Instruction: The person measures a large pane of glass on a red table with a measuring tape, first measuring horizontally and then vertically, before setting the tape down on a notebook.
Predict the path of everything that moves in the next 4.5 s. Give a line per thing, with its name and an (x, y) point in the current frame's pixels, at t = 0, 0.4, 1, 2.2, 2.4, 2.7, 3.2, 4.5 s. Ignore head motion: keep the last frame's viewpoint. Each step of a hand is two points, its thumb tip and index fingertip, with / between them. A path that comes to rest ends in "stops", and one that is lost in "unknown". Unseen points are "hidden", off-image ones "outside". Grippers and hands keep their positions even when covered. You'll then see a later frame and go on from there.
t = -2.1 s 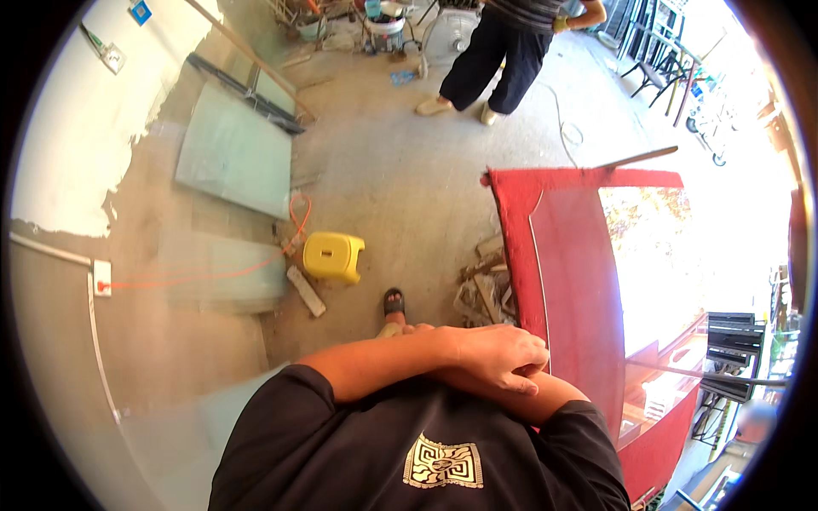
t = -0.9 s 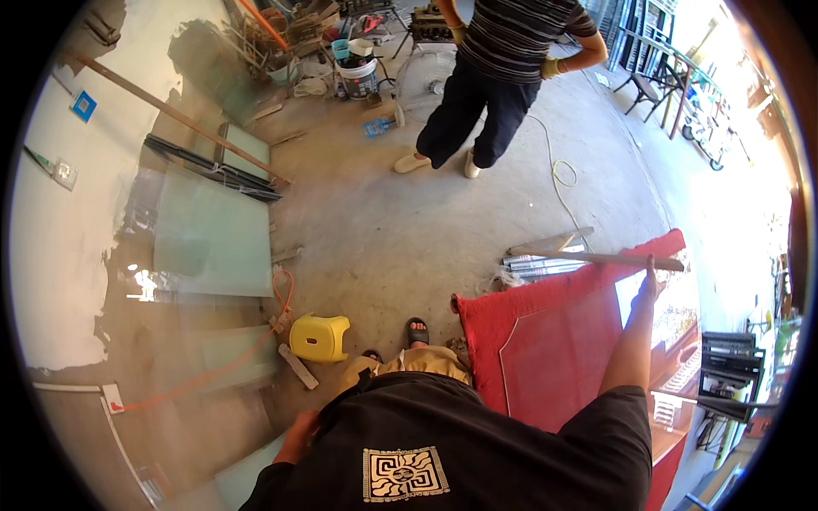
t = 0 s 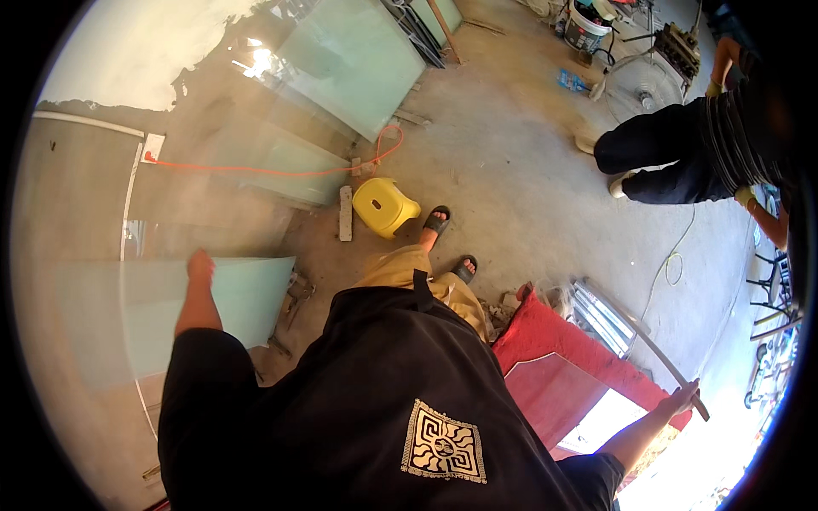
large wooden T-square: (645, 340) (644, 321) (510, 212) (296, 118) (298, 119) (296, 119) (275, 77) hidden
left hand: (205, 255)/(210, 260) (343, 305)/(347, 309) (361, 272)/(364, 265) (252, 94)/(251, 97) (254, 87)/(256, 89) (249, 84)/(252, 85) (459, 168)/(471, 158) (560, 35)/(557, 36)
right hand: (699, 379)/(696, 384) (716, 345)/(704, 352) (641, 207)/(646, 207) (421, 251)/(439, 254) (414, 280)/(434, 286) (425, 290)/(442, 293) (311, 114)/(327, 126) outside

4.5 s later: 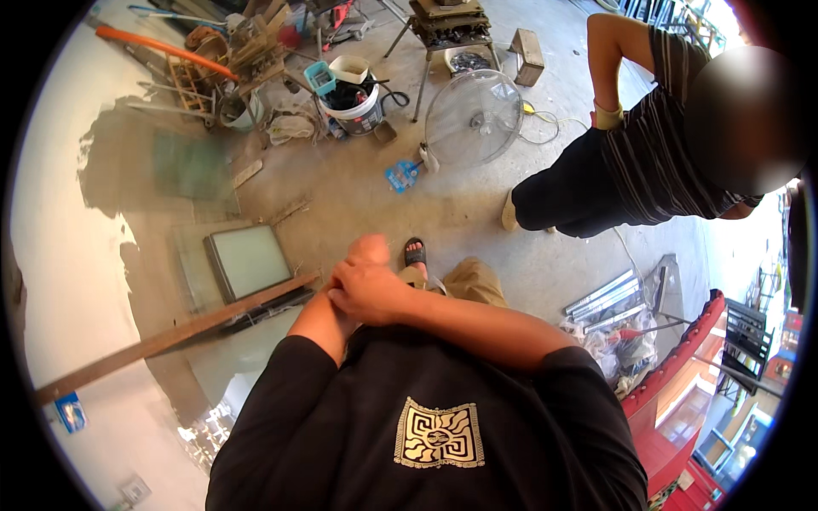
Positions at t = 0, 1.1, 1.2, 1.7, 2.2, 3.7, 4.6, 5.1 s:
left hand: (385, 251)/(382, 248) (337, 226)/(339, 228) (355, 226)/(356, 224) (369, 279)/(367, 276) (459, 223)/(461, 225) (531, 351)/(525, 344) (617, 292)/(611, 288) (616, 302)/(609, 297)
right hand: (333, 293)/(339, 285) (502, 352)/(500, 361) (491, 349)/(487, 359) (542, 347)/(536, 348) (450, 399)/(439, 406) (446, 444)/(443, 441) (518, 412)/(513, 412) (533, 404)/(521, 411)

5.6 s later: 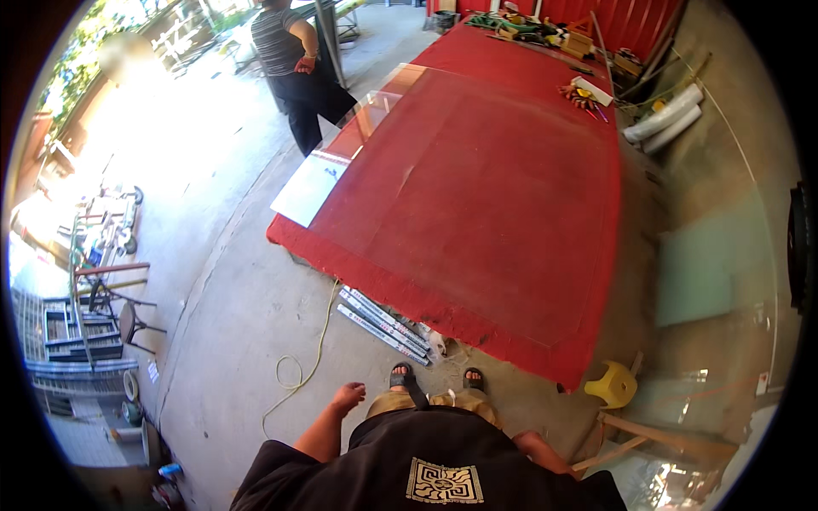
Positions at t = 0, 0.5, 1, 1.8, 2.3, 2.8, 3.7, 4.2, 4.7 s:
large clear glass pane: (473, 192) (473, 192) (473, 192) (473, 192) (473, 192) (473, 192) (446, 183) (452, 206) (441, 251)
left hand: (364, 387)/(365, 387) (363, 363)/(365, 363) (393, 392)/(393, 391) (366, 374)/(367, 374) (314, 374)/(316, 374) (290, 310)/(293, 311) (300, 200)/(291, 209) (290, 243)/(283, 249) (298, 332)/(294, 340)
right hand: (508, 446)/(512, 447) (486, 470)/(491, 468) (517, 448)/(519, 444) (497, 458)/(497, 453) (482, 416)/(480, 427) (494, 429)/(489, 438) (395, 419)/(397, 428) (385, 440)/(387, 449) (408, 433)/(405, 436)

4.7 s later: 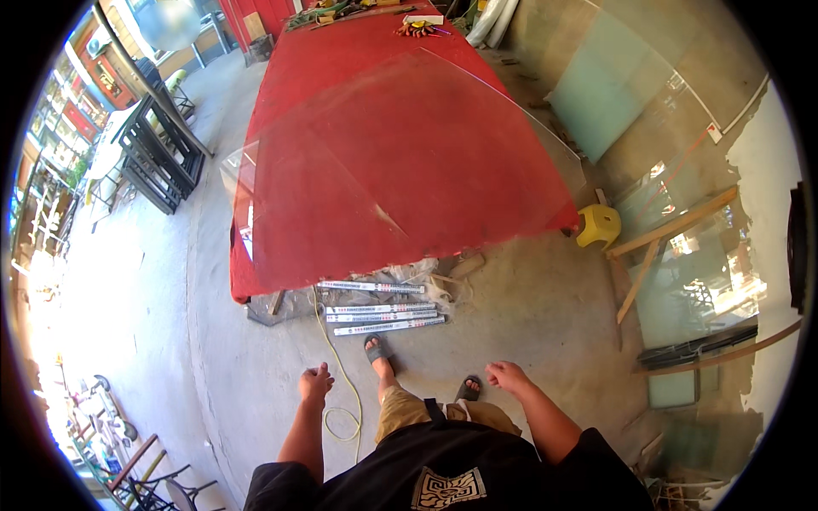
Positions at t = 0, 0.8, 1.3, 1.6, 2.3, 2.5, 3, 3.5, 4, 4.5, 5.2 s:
large clear glass pane: (390, 204) (390, 222) (396, 219) (412, 212) (451, 210) (456, 203) (459, 174) (460, 156) (441, 140) (425, 138) (429, 123)
left hand: (324, 363)/(326, 374) (454, 395)/(463, 402) (325, 317)/(332, 316) (336, 326)/(340, 329) (467, 365)/(467, 368) (501, 350)/(500, 352) (554, 295)/(557, 296) (580, 215)/(579, 217) (567, 164)/(567, 167) (540, 122)/(541, 125) (525, 116)/(526, 117)
right hand: (489, 365)/(488, 373) (502, 376)/(493, 381) (499, 371)/(488, 383) (505, 372)/(496, 383) (601, 305)/(601, 317) (613, 269)/(613, 281) (610, 191)/(612, 201) (576, 120)/(581, 127) (536, 82)/(541, 88) (489, 57)/(496, 59) (473, 52)/(480, 56)

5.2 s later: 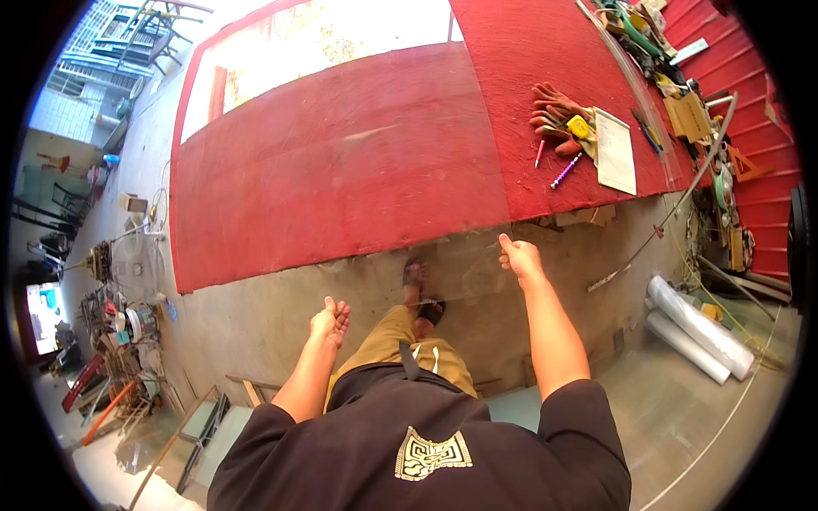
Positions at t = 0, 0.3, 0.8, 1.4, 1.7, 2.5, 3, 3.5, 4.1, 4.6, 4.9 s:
large clear glass pane: (332, 153) (356, 143) (360, 131) stops
yellow tape measure: (579, 126) (579, 126) (579, 126) (595, 115) (558, 205) (630, 227) (561, 226) (552, 213) stops
left hand: (328, 297)/(341, 303) (341, 291)/(354, 297) (335, 295)/(346, 299) (430, 326)/(431, 325) (516, 252)/(513, 240) (240, 273)/(241, 274) (364, 245)/(377, 243) (328, 253)/(341, 256) (335, 258)/(342, 268) stops
right hand: (502, 235)/(503, 252) (511, 218)/(515, 236) (565, 150)/(574, 149) (584, 117)/(602, 106) (556, 210)/(555, 190) (612, 235)/(616, 231) (555, 224)/(563, 220) (541, 212)/(554, 209) (548, 222)/(559, 217) stops

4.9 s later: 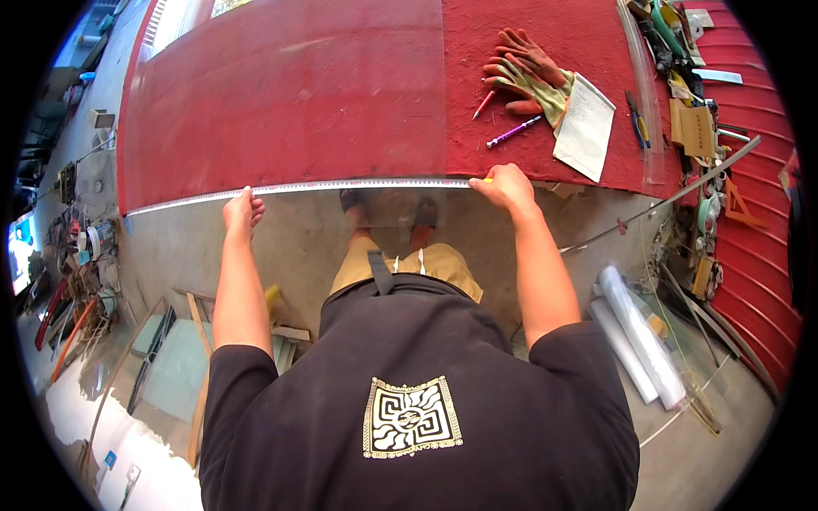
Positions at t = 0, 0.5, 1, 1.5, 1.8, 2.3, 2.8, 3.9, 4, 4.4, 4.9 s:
yellow tape measure: (488, 181) (484, 182) (481, 183) (481, 182) (481, 181) (481, 182) (481, 181) (486, 189) (482, 214) (429, 270) (385, 220)
left hand: (248, 187)/(254, 197) (245, 185)/(250, 196) (244, 184)/(250, 195) (244, 184)/(249, 195) (243, 184)/(249, 195) (244, 184)/(250, 194) (244, 184)/(250, 194) (242, 180)/(250, 188) (234, 169)/(244, 176) (342, 82)/(338, 79) (387, 128)/(385, 106)
right hand: (474, 184)/(492, 185) (470, 186)/(490, 181) (471, 185)/(491, 178) (470, 184)/(491, 177) (470, 182)/(490, 180) (470, 183)/(490, 180) (470, 181)/(490, 179) (471, 194)/(489, 194) (468, 214)/(485, 215) (422, 252)/(429, 260) (387, 194)/(380, 210)

